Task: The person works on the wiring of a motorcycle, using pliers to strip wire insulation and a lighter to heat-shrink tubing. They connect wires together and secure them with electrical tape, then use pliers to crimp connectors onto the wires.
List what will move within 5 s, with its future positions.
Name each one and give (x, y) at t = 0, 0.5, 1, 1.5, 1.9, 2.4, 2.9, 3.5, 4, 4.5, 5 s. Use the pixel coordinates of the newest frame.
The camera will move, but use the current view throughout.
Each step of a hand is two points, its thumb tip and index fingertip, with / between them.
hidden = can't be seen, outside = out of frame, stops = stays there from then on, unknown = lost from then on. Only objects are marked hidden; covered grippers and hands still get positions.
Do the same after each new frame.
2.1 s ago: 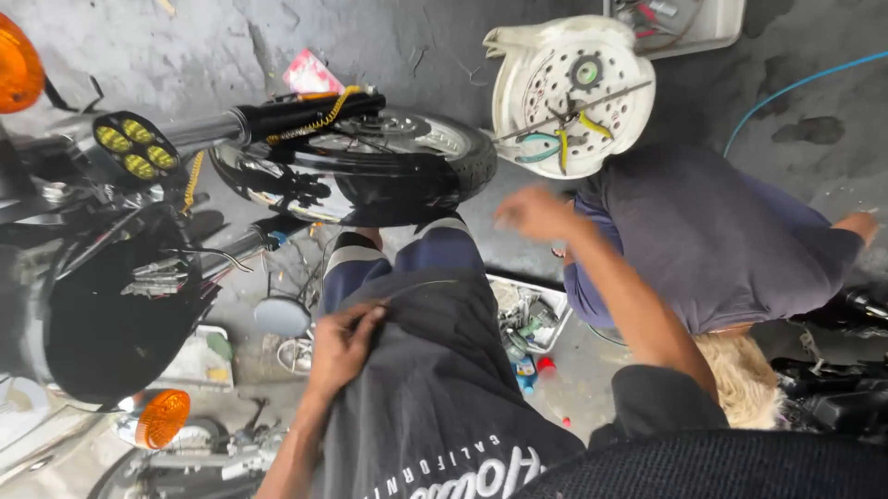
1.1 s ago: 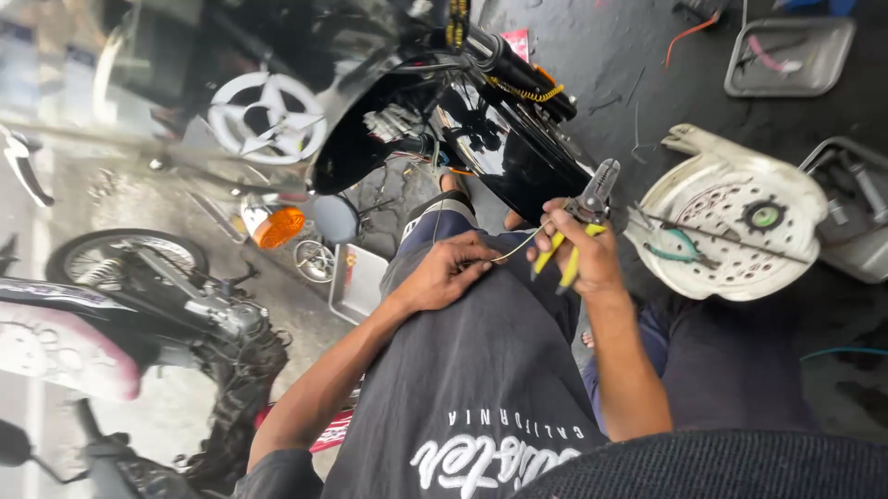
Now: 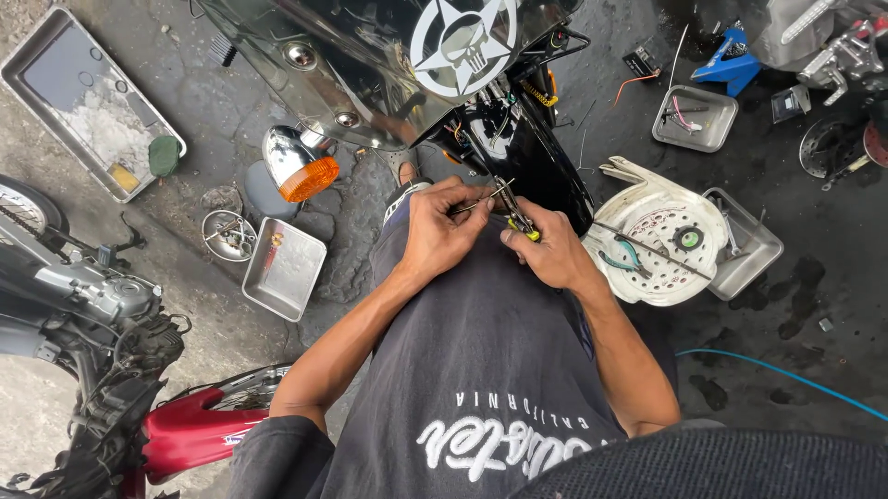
yellow-handled wire stripper: (515, 212) (519, 215) (543, 240) (597, 313) (661, 265) (654, 264) stops
thin yellow-green wire: (486, 197) (490, 196) (534, 216) (517, 209) (506, 203) (492, 196) (512, 197) (467, 197) (445, 228) (479, 165) (473, 183)
red and pink wire bundle: hidden hidden hidden hidden hidden hidden (445, 137) (446, 168) (447, 158) (447, 159) (439, 167)
left hand: (488, 203)/(492, 188) (491, 202)/(495, 193) (547, 222)/(513, 228) (518, 213)/(516, 212) (481, 221)/(478, 215) (498, 196)/(500, 190) (454, 127)/(447, 123) (424, 190)/(433, 183) (437, 178)/(438, 156) (439, 175)/(443, 161) (463, 184)/(459, 176)
right hand: (505, 234)/(498, 202) (511, 235)/(504, 201) (543, 250)/(541, 224) (600, 295)/(610, 256) (664, 259)/(700, 252) (496, 206)/(492, 195) (512, 203)/(504, 187) (458, 175)/(458, 158) (445, 185)/(440, 190) (470, 168)/(474, 147) (477, 178)/(480, 174)

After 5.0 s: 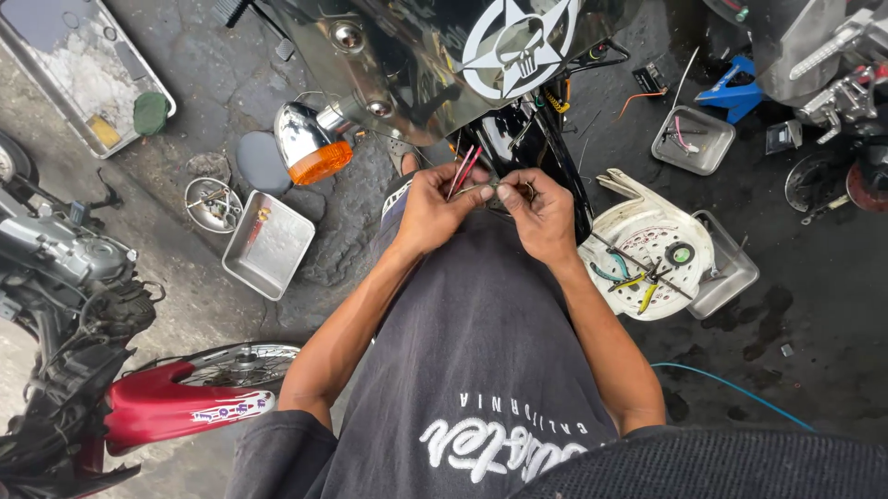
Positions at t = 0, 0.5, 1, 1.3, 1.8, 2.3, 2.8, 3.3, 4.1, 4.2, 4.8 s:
thin yellow-green wire: (497, 189) (493, 182) (491, 199) (488, 198) (496, 195) (487, 203) (484, 206) (483, 201) (488, 199) stops
red and pink wire bundle: (465, 169) (463, 172) (464, 182) (468, 186) (465, 183) (471, 191) (469, 194) (466, 192) (467, 188) (468, 191) (473, 196)
left hand: (487, 189)/(484, 180) (479, 185)/(479, 185) (479, 191)/(476, 180) (474, 195)/(476, 185) (476, 194)/(478, 183) (473, 200)/(483, 186) (473, 202)/(481, 188) (468, 197)/(477, 186) (473, 200)/(480, 188) stops
right hand: (502, 185)/(505, 181) (497, 189)/(494, 164) (503, 191)/(489, 183) (494, 189)/(483, 198) (491, 197)/(494, 185) (490, 204)/(486, 209) (491, 195)/(485, 208) (485, 201)/(479, 206) (488, 203)/(492, 191) (486, 206)/(488, 201) (488, 207)/(484, 208)

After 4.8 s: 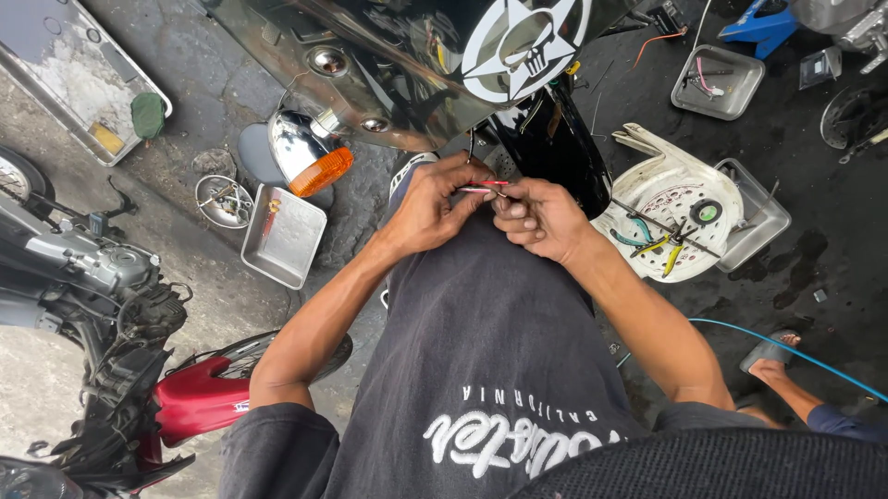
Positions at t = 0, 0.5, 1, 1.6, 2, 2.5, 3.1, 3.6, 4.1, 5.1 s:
black electrical tape roll: (706, 212) (706, 212) (706, 212) (706, 212) (706, 212) (706, 212) (706, 212) (700, 213) (692, 214) (479, 213)
thin yellow-green wire: (501, 195) (498, 193) (524, 200) (501, 188) (485, 198) (528, 202) (432, 127) (428, 126) (424, 125) (486, 167)
red and pink wire bundle: (481, 187) (478, 185) (471, 202) (479, 204) (475, 182) (488, 193) (454, 171) (421, 174) (451, 171) (438, 186)
left hand: (487, 198)/(493, 184) (484, 196)/(490, 181) (481, 213)/(491, 193) (482, 202)/(491, 187) (497, 205)/(496, 183) (496, 203)/(500, 191) (466, 169)/(462, 173) (444, 184)/(427, 183) (475, 189)/(471, 182) (441, 201)/(451, 186)
right hand: (499, 196)/(494, 196) (499, 199)/(499, 195) (502, 203)/(500, 193) (509, 193)/(506, 205) (506, 207)/(505, 200) (518, 207)/(517, 204) (627, 172)/(626, 165) unknown

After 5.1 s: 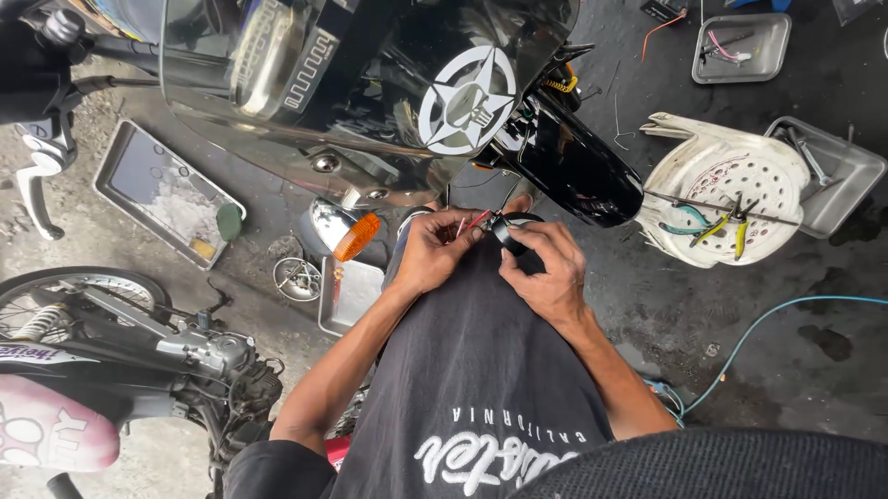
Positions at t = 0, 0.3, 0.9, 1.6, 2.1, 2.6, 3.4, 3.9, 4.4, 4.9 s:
black electrical tape roll: (516, 236) (500, 236) (499, 211) (487, 194) (501, 253) (497, 256) (495, 197) (487, 192) (498, 192) (502, 178)
thin yellow-green wire: (511, 194) (516, 212) (467, 214) (505, 212) (523, 201) (545, 212) (538, 204) (516, 212) (525, 204) (523, 190)
red and pink wire bundle: (472, 222) (467, 218) (448, 222) (458, 223) (453, 217) (460, 222) (455, 224) (450, 223) (455, 223) (459, 218)
right hand: (506, 252)/(514, 229) (500, 243)/(507, 227) (530, 220)/(499, 192) (483, 231)/(484, 215) (514, 248)/(506, 185) (508, 264)/(535, 176) (496, 232)/(534, 167) (491, 231)/(537, 171) (491, 231)/(518, 190) (500, 216)/(499, 195)

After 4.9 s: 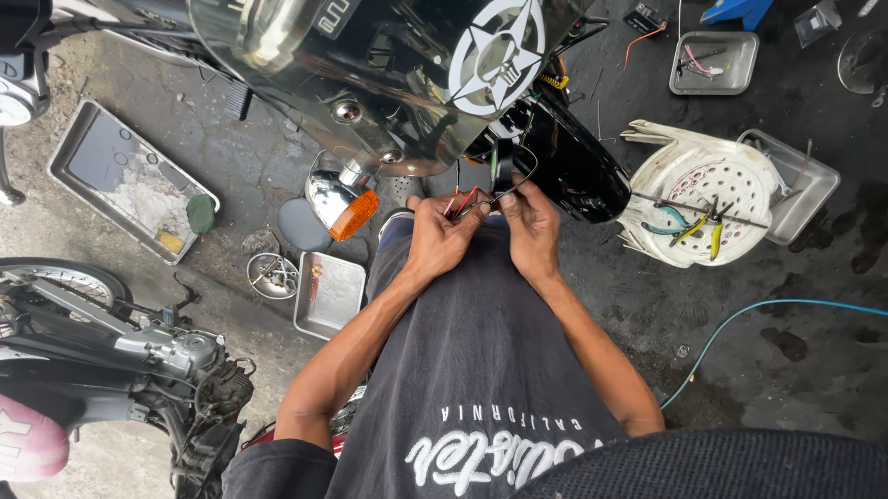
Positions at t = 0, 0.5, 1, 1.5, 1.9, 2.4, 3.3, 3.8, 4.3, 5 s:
black electrical tape roll: (502, 164) (497, 223) (496, 190) (505, 215) (503, 238) (492, 179) (498, 188) (492, 185) (505, 223) (501, 191)
thin yellow-green wire: (527, 172) (532, 175) (518, 183) (557, 178) (555, 176) (542, 175) (528, 211) (510, 212) hidden hidden
red and pink wire bundle: (462, 200) (466, 209) (467, 203) (464, 196) (468, 198) (466, 203) (472, 207) (482, 188) (482, 211) (468, 205)
left hand: (483, 210)/(485, 211) (476, 212)/(482, 199) (486, 207)/(488, 202) (486, 206)/(487, 209) (488, 209)/(491, 202) (490, 207)/(485, 210) (497, 223)/(487, 221) (513, 190)/(504, 182) (494, 244)/(513, 194) (506, 237)/(500, 184)
right hand: (504, 198)/(502, 177) (512, 228)/(516, 172) (496, 219)/(503, 182) (504, 227)/(542, 150) (520, 233)/(543, 147) (508, 211)/(510, 194) (510, 210)/(520, 202) (513, 217)/(517, 207) (516, 214)/(519, 205) (502, 228)/(516, 222)

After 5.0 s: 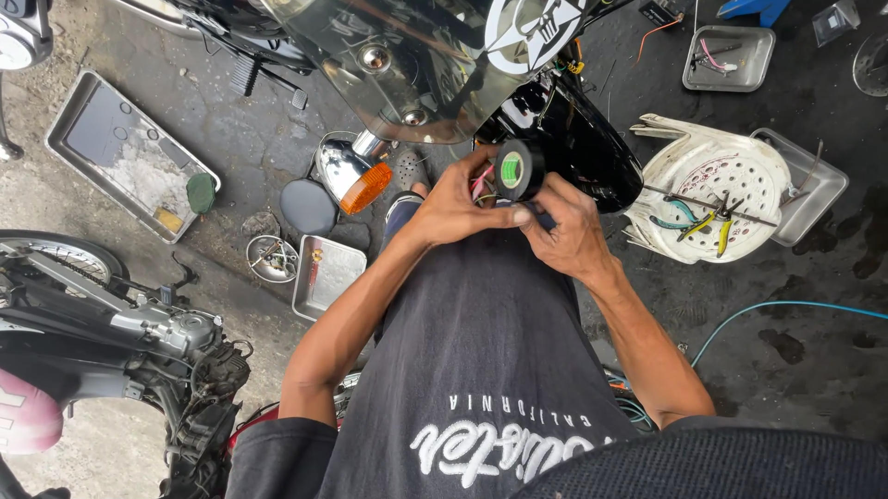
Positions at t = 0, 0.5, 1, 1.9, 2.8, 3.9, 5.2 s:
black electrical tape roll: (516, 169) (519, 182) (512, 170) (512, 196) (513, 142) (517, 167) (742, 127)
thin yellow-green wire: hidden hidden hidden (534, 194) (550, 157) (542, 157) (529, 156)
red and pink wire bundle: (481, 183) (495, 199) (484, 207) (475, 183) (480, 177) (481, 177) (496, 172)
left hand: (520, 216)/(516, 163) (501, 222)/(508, 187) (489, 220)/(506, 214) (508, 197)/(506, 187) (511, 187)/(509, 190) (509, 188)/(506, 190) (524, 173)/(512, 171)
right hand: (516, 208)/(530, 203) (528, 205)/(523, 217) (527, 201)/(526, 211) (521, 191)/(531, 186) (534, 175)/(527, 140) (522, 194)/(529, 166) (739, 136)/(743, 132)

